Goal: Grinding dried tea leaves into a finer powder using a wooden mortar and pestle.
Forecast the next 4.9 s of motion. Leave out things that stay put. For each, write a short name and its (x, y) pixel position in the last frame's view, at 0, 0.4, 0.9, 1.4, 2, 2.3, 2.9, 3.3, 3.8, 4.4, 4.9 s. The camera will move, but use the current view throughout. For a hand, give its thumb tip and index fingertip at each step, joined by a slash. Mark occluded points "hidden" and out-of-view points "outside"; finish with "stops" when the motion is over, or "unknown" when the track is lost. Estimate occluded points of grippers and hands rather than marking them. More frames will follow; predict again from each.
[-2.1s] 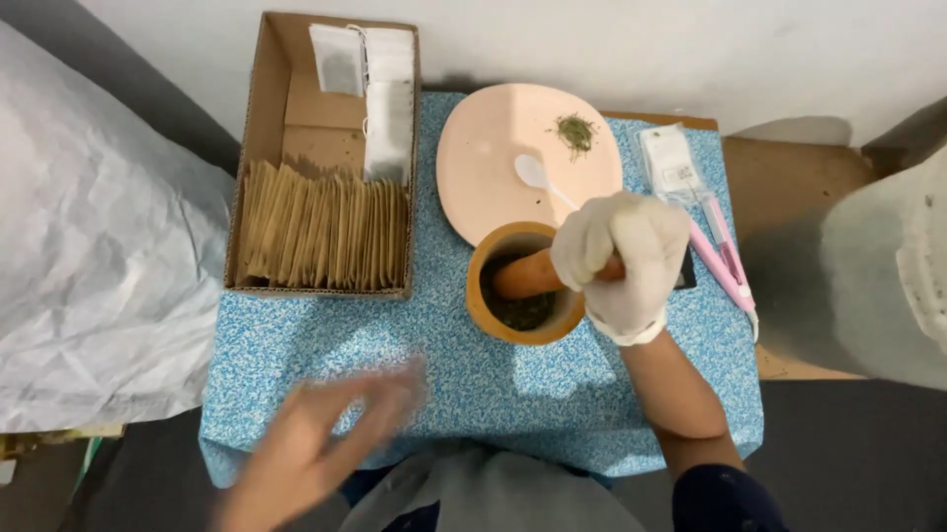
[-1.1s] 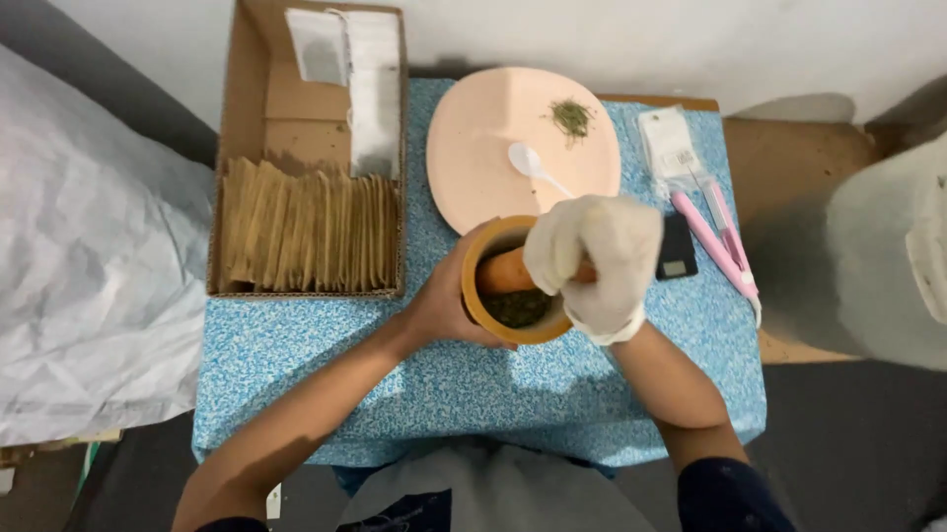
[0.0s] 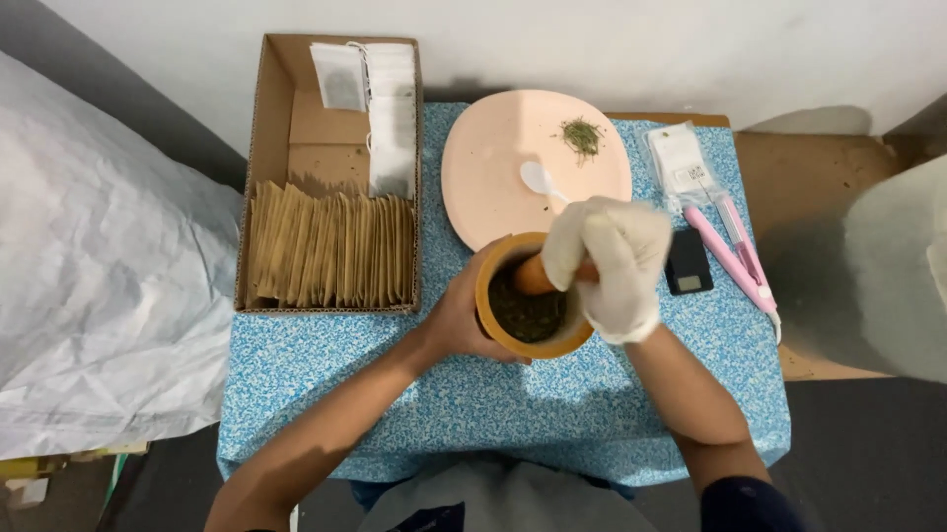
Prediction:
wooden pestle: (545, 272) (554, 276) (550, 272) (536, 275) (549, 300) (527, 293) (541, 288) (525, 276) (512, 284) (538, 282) (533, 278)
right hand: (585, 224)/(572, 292) (599, 236)/(571, 300) (595, 239)/(585, 290) (579, 256)/(563, 312) (560, 236)/(557, 306) (564, 223)/(543, 295) (579, 194)/(562, 261) (546, 245)/(552, 308) (548, 258)/(540, 327) (555, 225)/(565, 292) (547, 230)/(555, 301)

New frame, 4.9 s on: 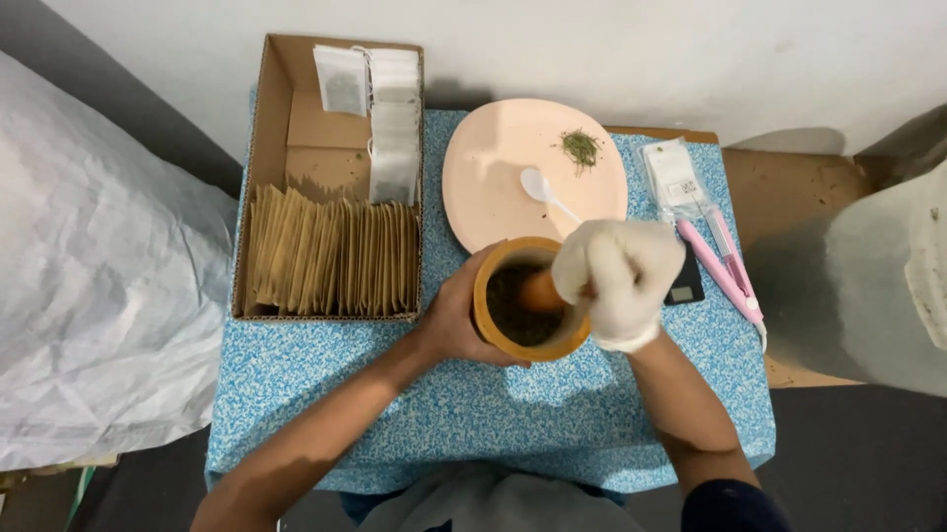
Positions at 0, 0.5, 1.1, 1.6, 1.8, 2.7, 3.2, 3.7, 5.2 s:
wooden pestle: (549, 291) (540, 290) (535, 303) (546, 294) (540, 304) (543, 318) (568, 313) (566, 316) (546, 310)
right hand: (564, 245)/(570, 315) (563, 235)/(562, 301) (580, 234)/(578, 293) (598, 245)/(581, 283) (613, 267)/(583, 279) (547, 278)/(537, 301) (609, 256)/(587, 295) (601, 271)/(583, 315) (573, 290)/(560, 328)

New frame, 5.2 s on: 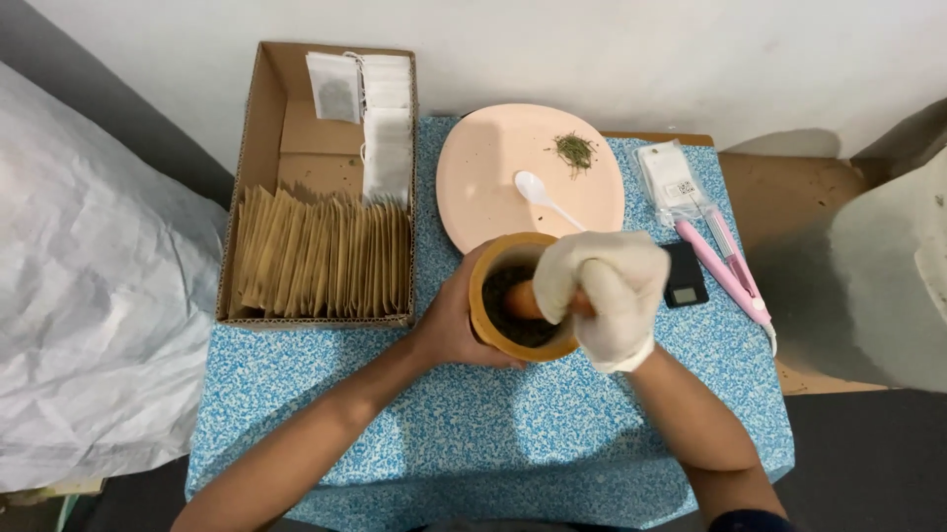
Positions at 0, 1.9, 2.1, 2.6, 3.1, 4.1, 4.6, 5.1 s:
wooden pestle: (533, 300) (557, 291) (599, 296) (588, 292) (589, 295) (555, 280) (563, 302) (554, 296)
right hand: (561, 278)/(548, 318) (615, 227)/(618, 254) (589, 226)/(605, 274) (569, 237)/(571, 295) (600, 249)/(580, 289) (620, 224)/(587, 264) (628, 249)/(597, 293) (647, 283)/(617, 306)

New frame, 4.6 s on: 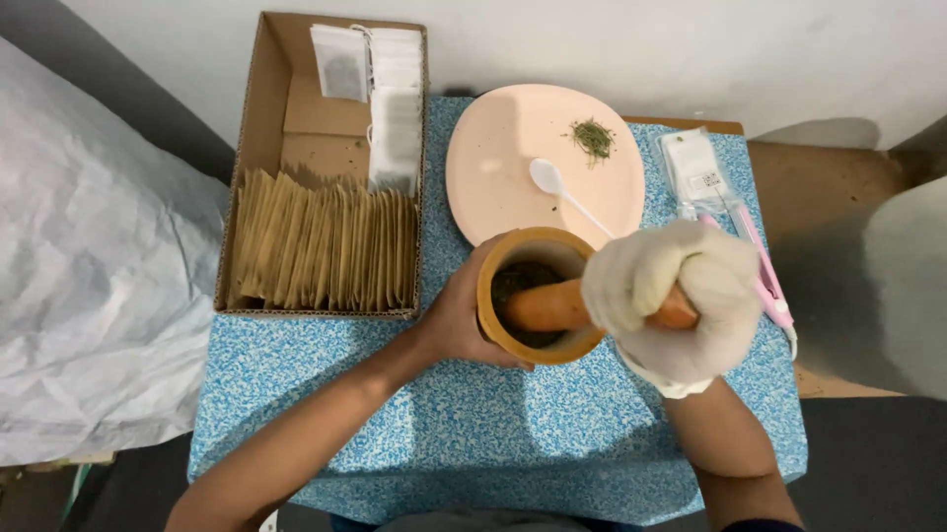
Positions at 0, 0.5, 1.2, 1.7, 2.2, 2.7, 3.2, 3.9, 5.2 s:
wooden pestle: (577, 306) (566, 295) (549, 285) (549, 283) (576, 316) (557, 289) (573, 300) (553, 284) (560, 283)
right hand: (652, 253)/(613, 298) (667, 287)/(632, 309) (589, 271)/(580, 325) (598, 284)/(583, 325) (601, 261)/(571, 298) (633, 251)/(581, 291) (613, 256)/(586, 306) (631, 233)/(587, 267) (626, 242)/(584, 283)

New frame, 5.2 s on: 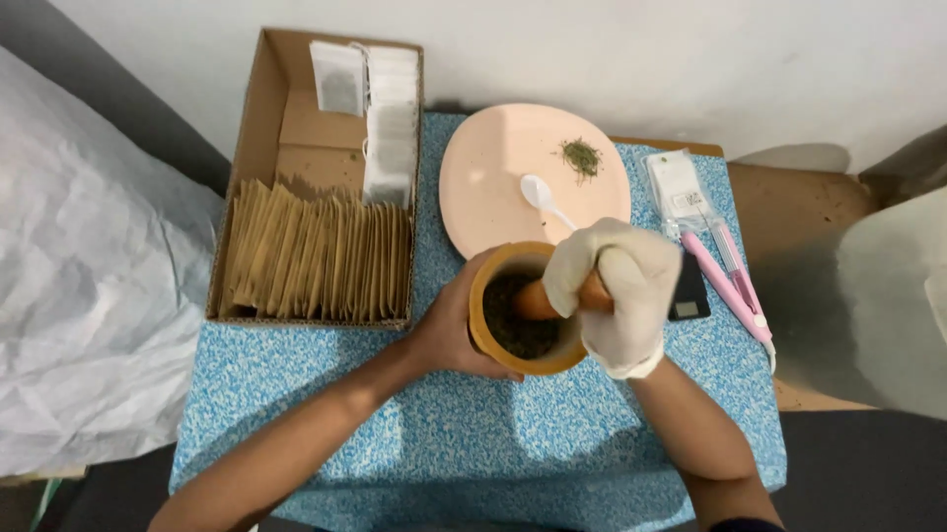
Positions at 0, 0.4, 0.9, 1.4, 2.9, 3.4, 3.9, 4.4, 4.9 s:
wooden pestle: (547, 299) (556, 293) (531, 300) (540, 305) (553, 317) (552, 293) (538, 301) (536, 301) (530, 305)
right hand: (609, 259)/(570, 298) (621, 236)/(585, 287) (606, 263)/(559, 314) (586, 286)/(568, 325) (603, 274)/(574, 316) (604, 273)/(577, 316) (604, 278)/(563, 317) (614, 277)/(572, 323) (592, 269)/(567, 309)

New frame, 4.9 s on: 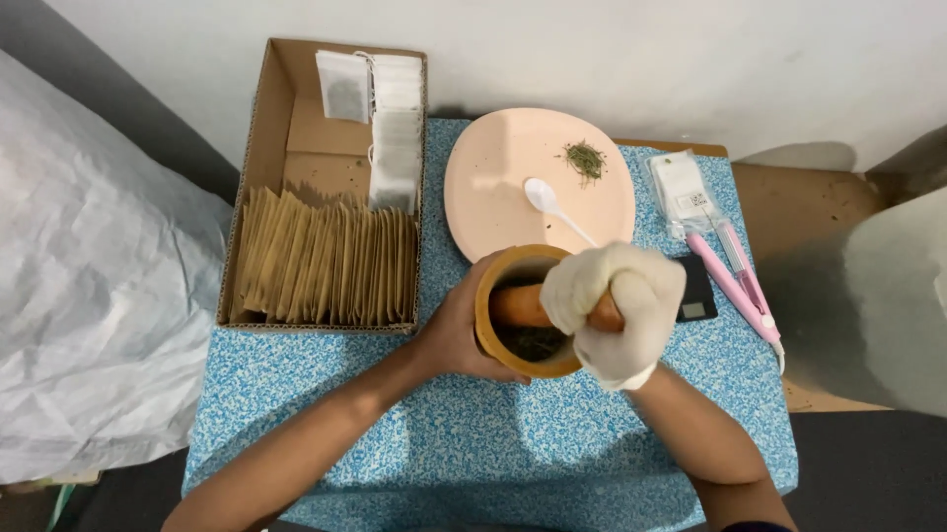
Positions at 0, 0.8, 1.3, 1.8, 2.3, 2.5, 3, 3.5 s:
wooden pestle: (539, 307) (563, 297) (552, 297) (540, 300) (552, 297) (564, 308) (576, 301) (560, 296)
right hand: (600, 271)/(576, 311) (622, 267)/(584, 302) (608, 273)/(578, 316) (633, 281)/(590, 324) (622, 264)/(589, 301) (650, 279)/(608, 329) (638, 283)/(619, 317) (613, 260)/(585, 309)

